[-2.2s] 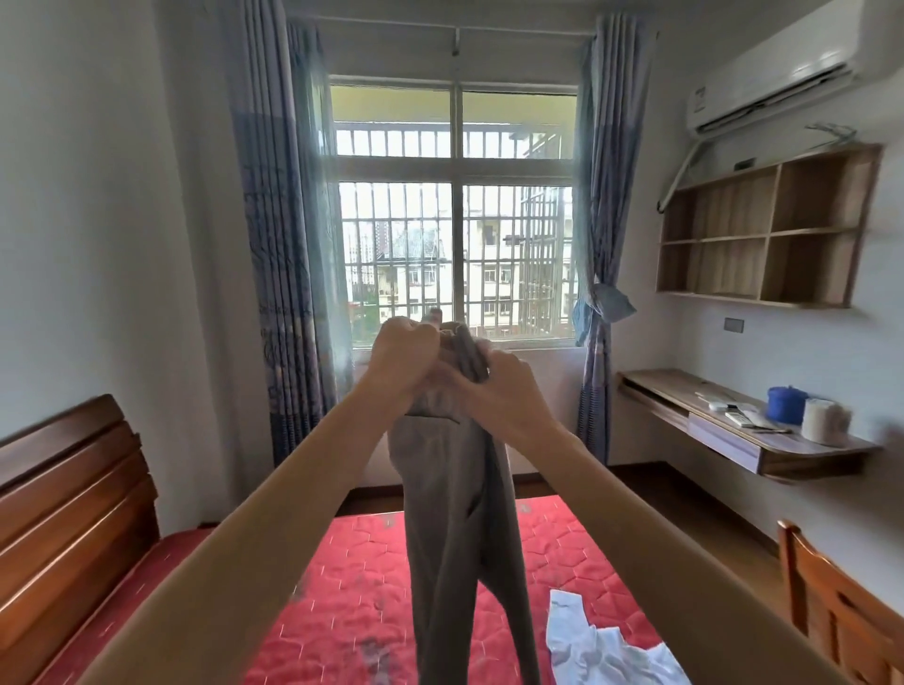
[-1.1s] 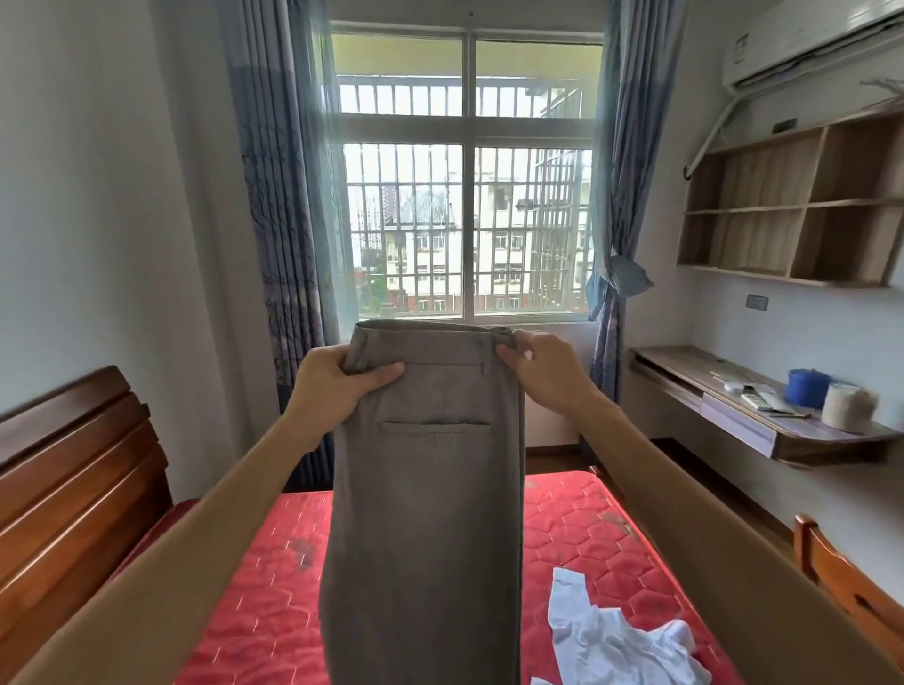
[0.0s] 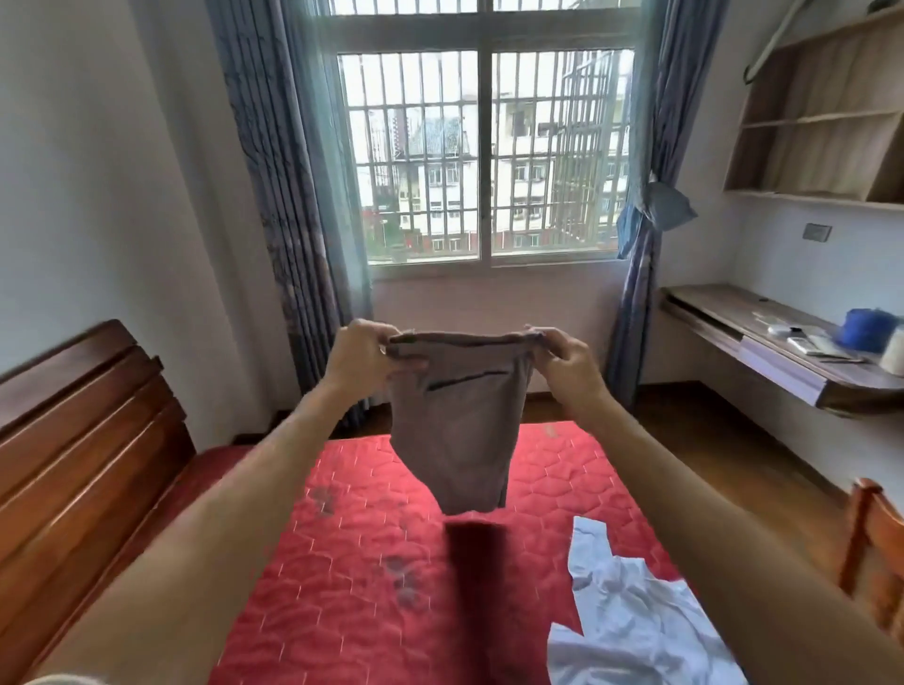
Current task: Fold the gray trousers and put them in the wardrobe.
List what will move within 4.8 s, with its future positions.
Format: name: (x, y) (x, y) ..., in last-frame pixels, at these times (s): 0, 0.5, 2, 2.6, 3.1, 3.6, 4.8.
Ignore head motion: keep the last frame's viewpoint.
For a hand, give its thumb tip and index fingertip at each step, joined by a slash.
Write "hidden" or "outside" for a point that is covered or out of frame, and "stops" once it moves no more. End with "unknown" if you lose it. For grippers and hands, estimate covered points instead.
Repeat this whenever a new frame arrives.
gray trousers: (459, 421) outside outside outside outside outside outside
left hand: (431, 363)/(405, 362) outside outside outside outside outside outside
right hand: (532, 351)/(520, 336) outside outside outside outside outside outside

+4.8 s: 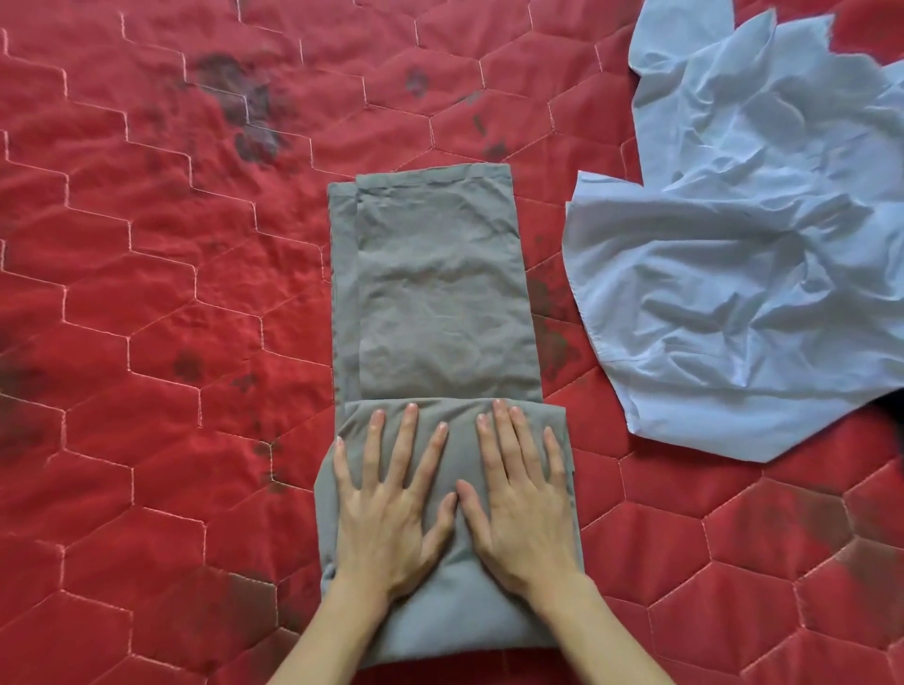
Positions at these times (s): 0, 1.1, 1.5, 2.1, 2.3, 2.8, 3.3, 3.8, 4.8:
gray trousers: (445, 431) (438, 659) (446, 427) (449, 411) (453, 410) (450, 468) hidden hidden hidden
left hand: (446, 493)/(433, 426) outside/(334, 670) (337, 331)/(339, 318) (430, 397)/(427, 339) (418, 396)/(396, 339) (396, 447)/(377, 457) unknown
right hand: (466, 482)/(489, 417) outside (530, 375)/(553, 299) (452, 404)/(455, 342) (496, 382)/(531, 330) (498, 462)/(509, 454) unknown

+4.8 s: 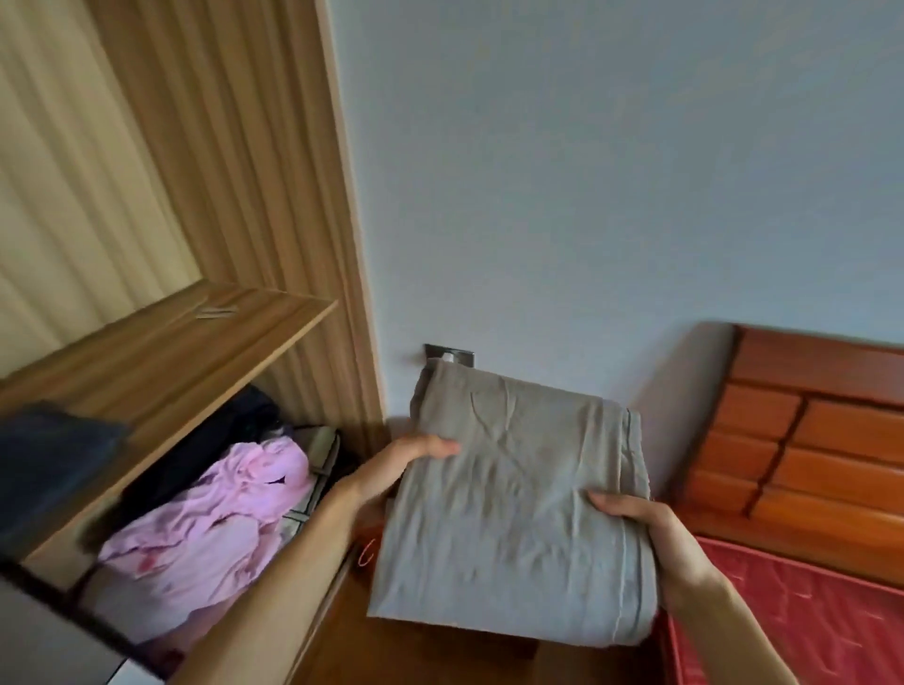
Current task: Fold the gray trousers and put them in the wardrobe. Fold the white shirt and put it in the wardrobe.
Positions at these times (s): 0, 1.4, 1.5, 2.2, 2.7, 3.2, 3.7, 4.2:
gray trousers: (516, 508) (11, 425) (9, 445) (4, 445) outside outside hidden hidden
left hand: (459, 456)/(469, 469) outside outside outside (65, 380)/(69, 395) (200, 350)/(203, 356) (411, 359)/(417, 367) (740, 539)/(743, 555)
right hand: (590, 511)/(562, 505) (10, 399)/(37, 399) (25, 420)/(45, 386) (6, 418)/outside (120, 356)/(121, 360) (280, 330)/(280, 331) (485, 376)/(483, 373) outside/(888, 646)

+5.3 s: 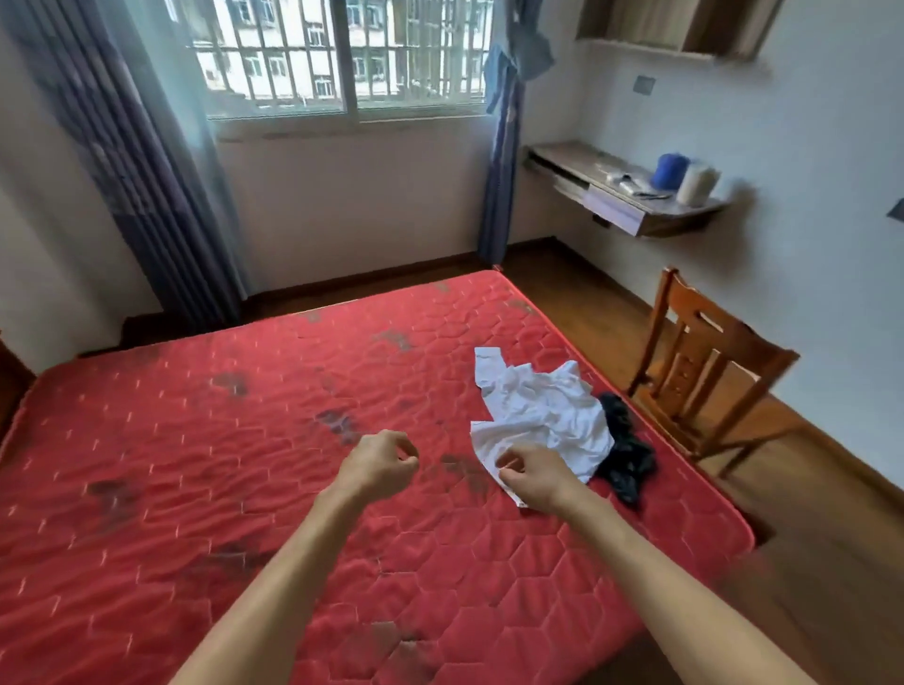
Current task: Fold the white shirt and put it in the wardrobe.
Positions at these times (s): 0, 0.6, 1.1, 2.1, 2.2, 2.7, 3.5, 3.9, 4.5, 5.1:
white shirt: (544, 417) (544, 417) (550, 413) (553, 394) (544, 396) (526, 429) (534, 402) (506, 418) (465, 413) (426, 418)
left hand: (410, 461)/(420, 465) (539, 432)/(547, 440) (532, 483)/(523, 485) (532, 437)/(537, 448) (535, 424)/(552, 427) (492, 403)/(514, 422) (549, 403)/(550, 395) (411, 370)/(429, 365) (461, 324)/(479, 321) (307, 332)/(339, 331)
right hand: (505, 475)/(497, 473) (610, 459)/(600, 460) (569, 486)/(570, 485) (536, 435)/(549, 425) (535, 434)/(537, 420) (532, 403)/(548, 400) (561, 355)/(552, 364) (615, 355)/(604, 364) (531, 422)/(528, 381) (508, 360)/(509, 370)

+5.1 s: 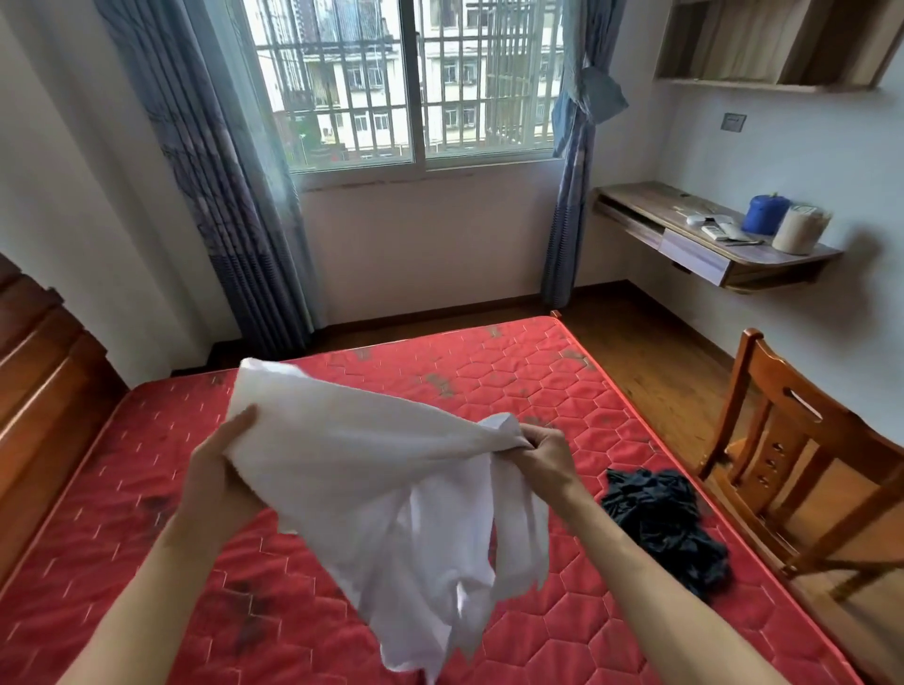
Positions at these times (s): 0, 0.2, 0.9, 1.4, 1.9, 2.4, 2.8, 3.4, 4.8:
white shirt: (403, 501) (399, 496) (402, 552) (426, 585) (449, 573) (462, 561) (508, 563) (534, 534) (471, 592)
left hand: (257, 405)/(292, 405) (247, 452)/(263, 431) (278, 422)/(311, 488) (339, 575)/(369, 520) (406, 532)/(397, 545) (379, 474)/(382, 401) (476, 477)/(422, 445) (427, 489)/(431, 477) (374, 482)/(373, 546)
right hand: (496, 447)/(500, 457) (495, 419)/(493, 418) (500, 443)/(489, 436) (506, 458)/(501, 420) (536, 419)/(546, 405) (563, 415)/(566, 404) (533, 382)/(535, 396) (612, 352)/(609, 389) (586, 429)/(590, 443)

